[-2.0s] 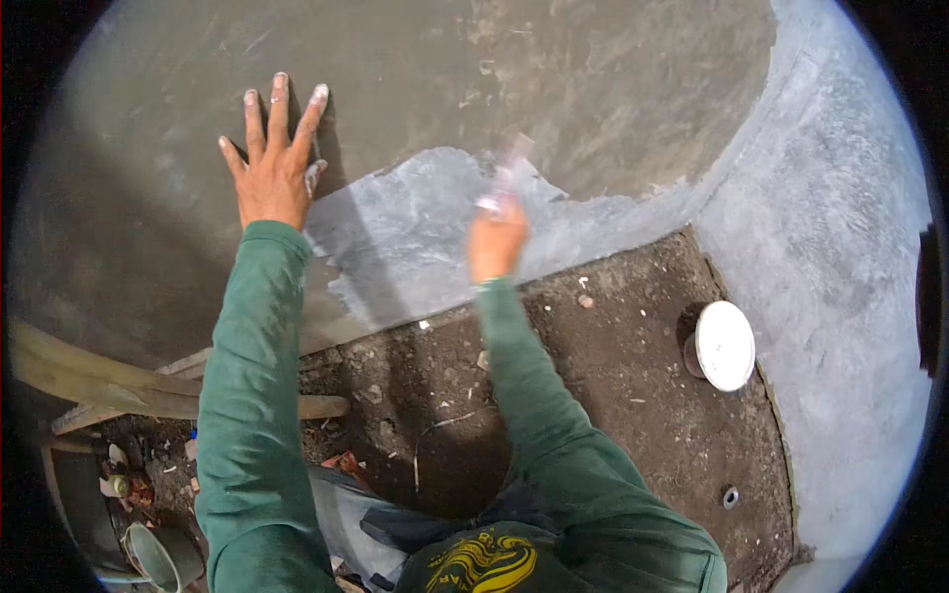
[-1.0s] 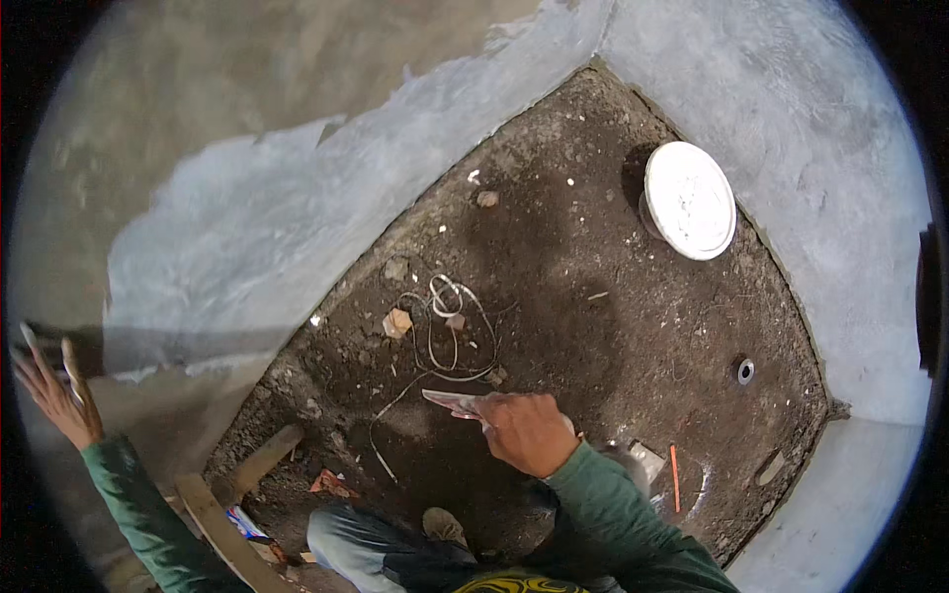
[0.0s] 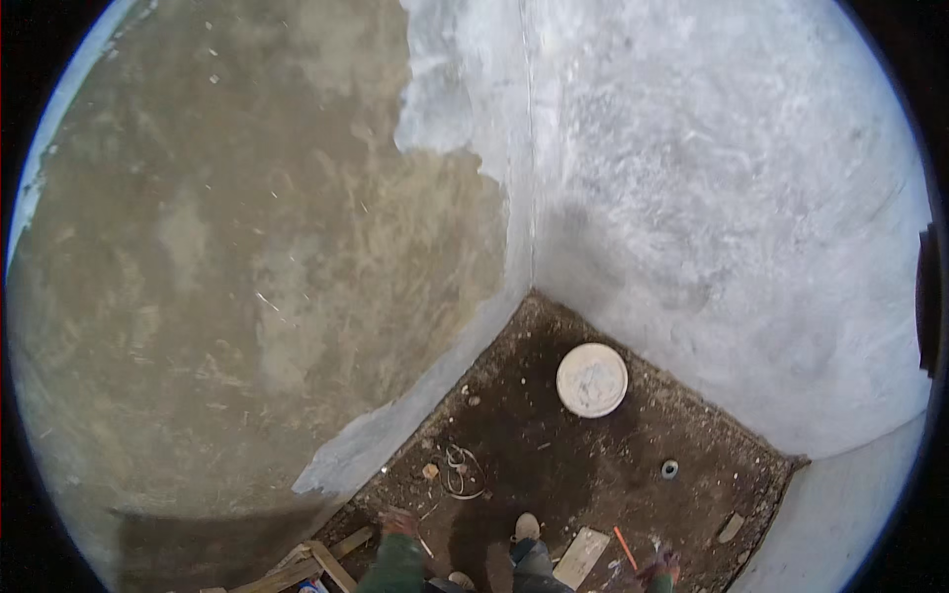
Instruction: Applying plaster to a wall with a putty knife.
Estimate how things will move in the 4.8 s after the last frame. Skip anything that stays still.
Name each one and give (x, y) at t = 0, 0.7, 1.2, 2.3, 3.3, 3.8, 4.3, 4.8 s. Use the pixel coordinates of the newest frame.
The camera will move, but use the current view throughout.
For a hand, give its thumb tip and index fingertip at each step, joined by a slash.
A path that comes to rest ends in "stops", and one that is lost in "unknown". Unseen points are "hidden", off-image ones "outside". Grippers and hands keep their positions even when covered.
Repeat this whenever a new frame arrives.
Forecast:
red putty knife: (661, 560) (671, 541) outside (695, 451) (683, 446) (625, 388) (622, 373) (620, 376)
left hand: (407, 512)/(401, 509) (427, 565)/(424, 562) (428, 561)/(436, 565) (438, 545)/(451, 542) (474, 445)/(474, 446) (529, 412)/(521, 418) (560, 395)/(550, 407) (575, 387)/(567, 400)
right hand: (665, 550)/(666, 549) (686, 551)/(679, 545) outside (708, 456)/(707, 450) (680, 449)/(685, 443) (625, 403)/(626, 392) (621, 388)/(624, 378) (616, 389)/(620, 378)

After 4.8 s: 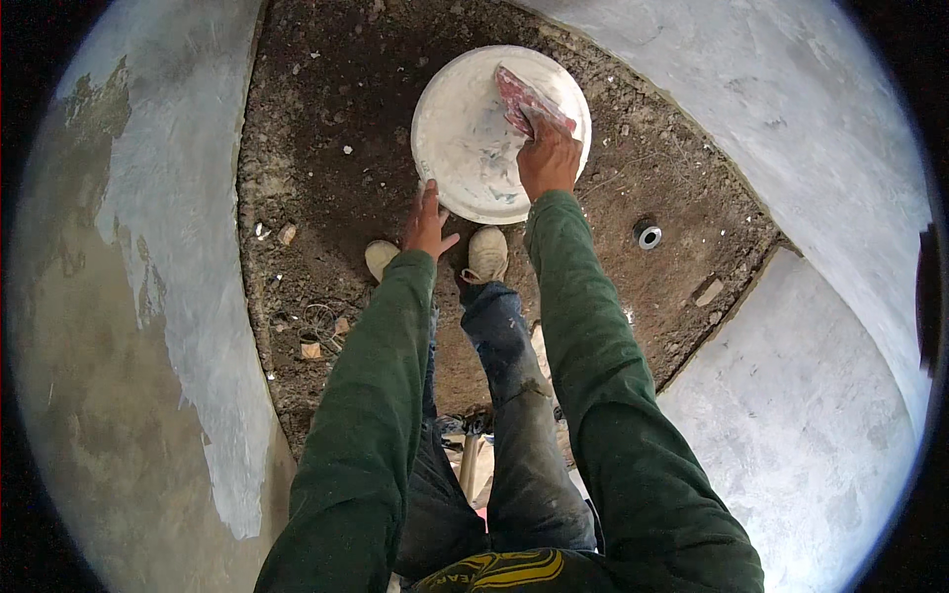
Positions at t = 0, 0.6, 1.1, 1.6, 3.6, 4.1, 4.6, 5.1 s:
red putty knife: (529, 104) (533, 161) (569, 193) (325, 80) (182, 105) (54, 177) (37, 337) hidden
right hand: (526, 140)/(530, 110) (554, 179)/(547, 160) (612, 196)/(592, 165) (492, 77)/(402, 9) (185, 88)/(180, 83) unknown

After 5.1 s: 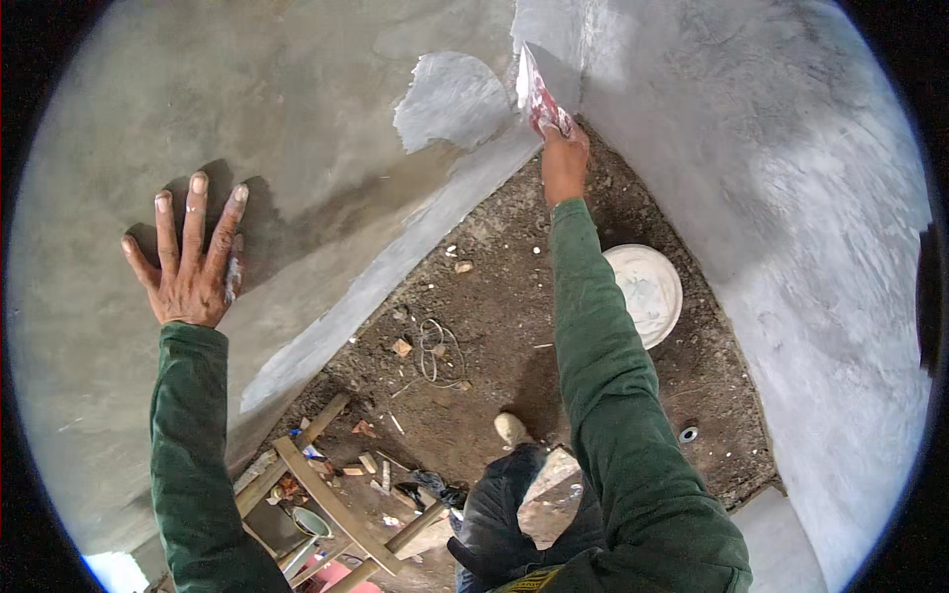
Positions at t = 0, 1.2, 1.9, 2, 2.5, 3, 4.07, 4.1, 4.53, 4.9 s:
red putty knife: (540, 99) (316, 293) (535, 133) (496, 133) (571, 165) (502, 130) (568, 123) (565, 122) (458, 186) (381, 252)
left hand: (231, 239)/(245, 194) (161, 278)/(164, 239) (160, 301)/(147, 265) (160, 298)/(145, 261) (168, 297)/(151, 259) (194, 280)/(197, 240) (251, 240)/(277, 196) (250, 241)/(275, 197) (259, 232)/(279, 185) (259, 240)/(271, 191)
right hand: (547, 126)/(556, 115) (326, 324)/(322, 306) (521, 151)/(527, 136) (487, 162)/(494, 145) (547, 175)/(543, 174) (503, 142)/(493, 139) (568, 129)/(574, 120) (559, 133)/(564, 124) (457, 209)/(462, 192) (375, 278)/(378, 256)

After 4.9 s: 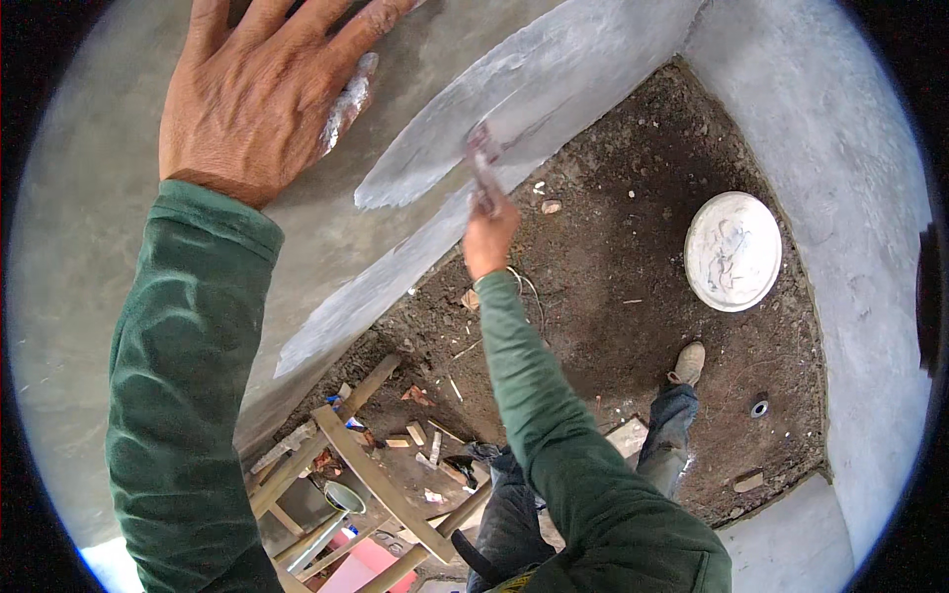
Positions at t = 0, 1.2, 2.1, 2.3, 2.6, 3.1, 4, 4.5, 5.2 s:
red putty knife: (483, 163) (380, 209) (494, 150) (521, 187) (560, 148) (400, 168) (448, 178) (457, 232) (455, 204)
left hand: (376, 45)/outside (346, 76)/outside (334, 74)/outside (311, 79)/outside unknown
right hand: (474, 195)/(478, 169) (382, 255)/(386, 224) (502, 153)/(503, 146) (535, 187)/(531, 183) (580, 146)/(574, 143) (411, 227)/(406, 185) (435, 216)/(446, 189) (480, 228)/(471, 220) (444, 228)/(449, 199)

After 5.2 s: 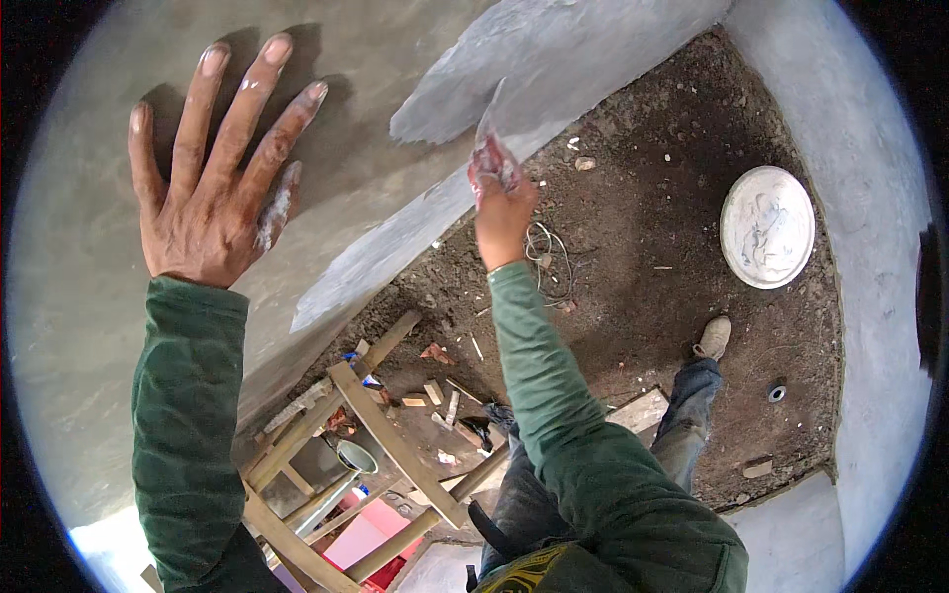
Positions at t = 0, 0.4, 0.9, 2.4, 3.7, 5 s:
red putty knife: (491, 150) (388, 252) (451, 181) (432, 244) (484, 175) (469, 154)
left hand: (274, 171)/(322, 96) (275, 171)/(323, 97) (281, 163)/(337, 90) (209, 280)/(196, 250) (210, 284)/(195, 251) (218, 280)/(209, 244)
right hand: (478, 173)/(484, 145) (392, 266)/(395, 242) (426, 200)/(433, 193) (446, 244)/(439, 240) (482, 188)/(481, 184) (478, 170)/(485, 159)

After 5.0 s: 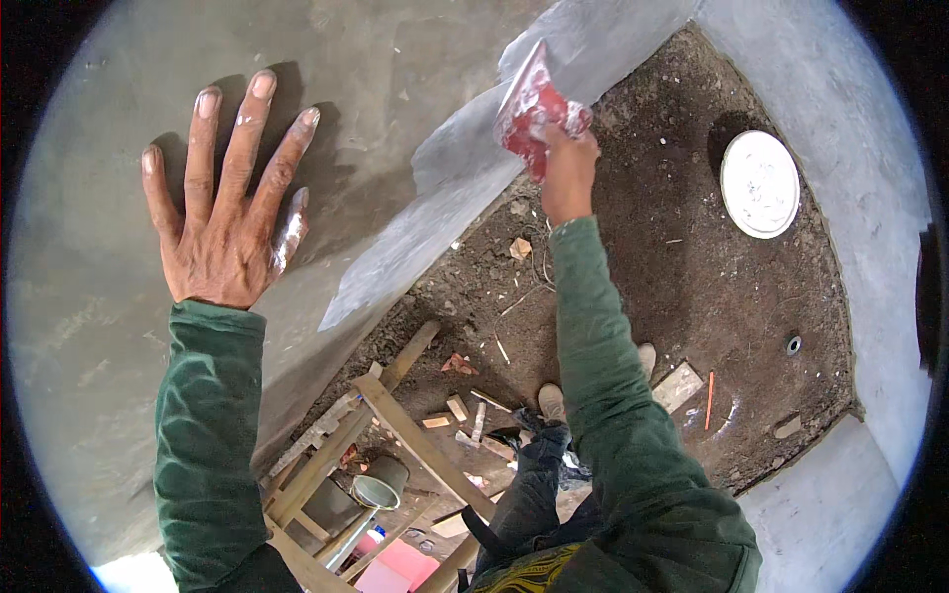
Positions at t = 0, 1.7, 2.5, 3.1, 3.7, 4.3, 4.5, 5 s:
red putty knife: (535, 111) (390, 285) (442, 235) (446, 187) (502, 193) (471, 174) (569, 160) (489, 99)
left hand: (292, 190)/(313, 119) (283, 186)/(302, 118) (284, 191)/(297, 123) (282, 193)/(301, 126) (267, 199)/(274, 137) (263, 215)/(279, 151) (289, 194)/(313, 130) (276, 205)/(304, 143)
right hand: (548, 121)/(546, 119) (400, 297)/(396, 282) (464, 240)/(456, 228) (437, 194)/(442, 164) (515, 180)/(507, 181) (479, 190)/(472, 177) (580, 157)/(572, 162) (493, 121)/(495, 101)

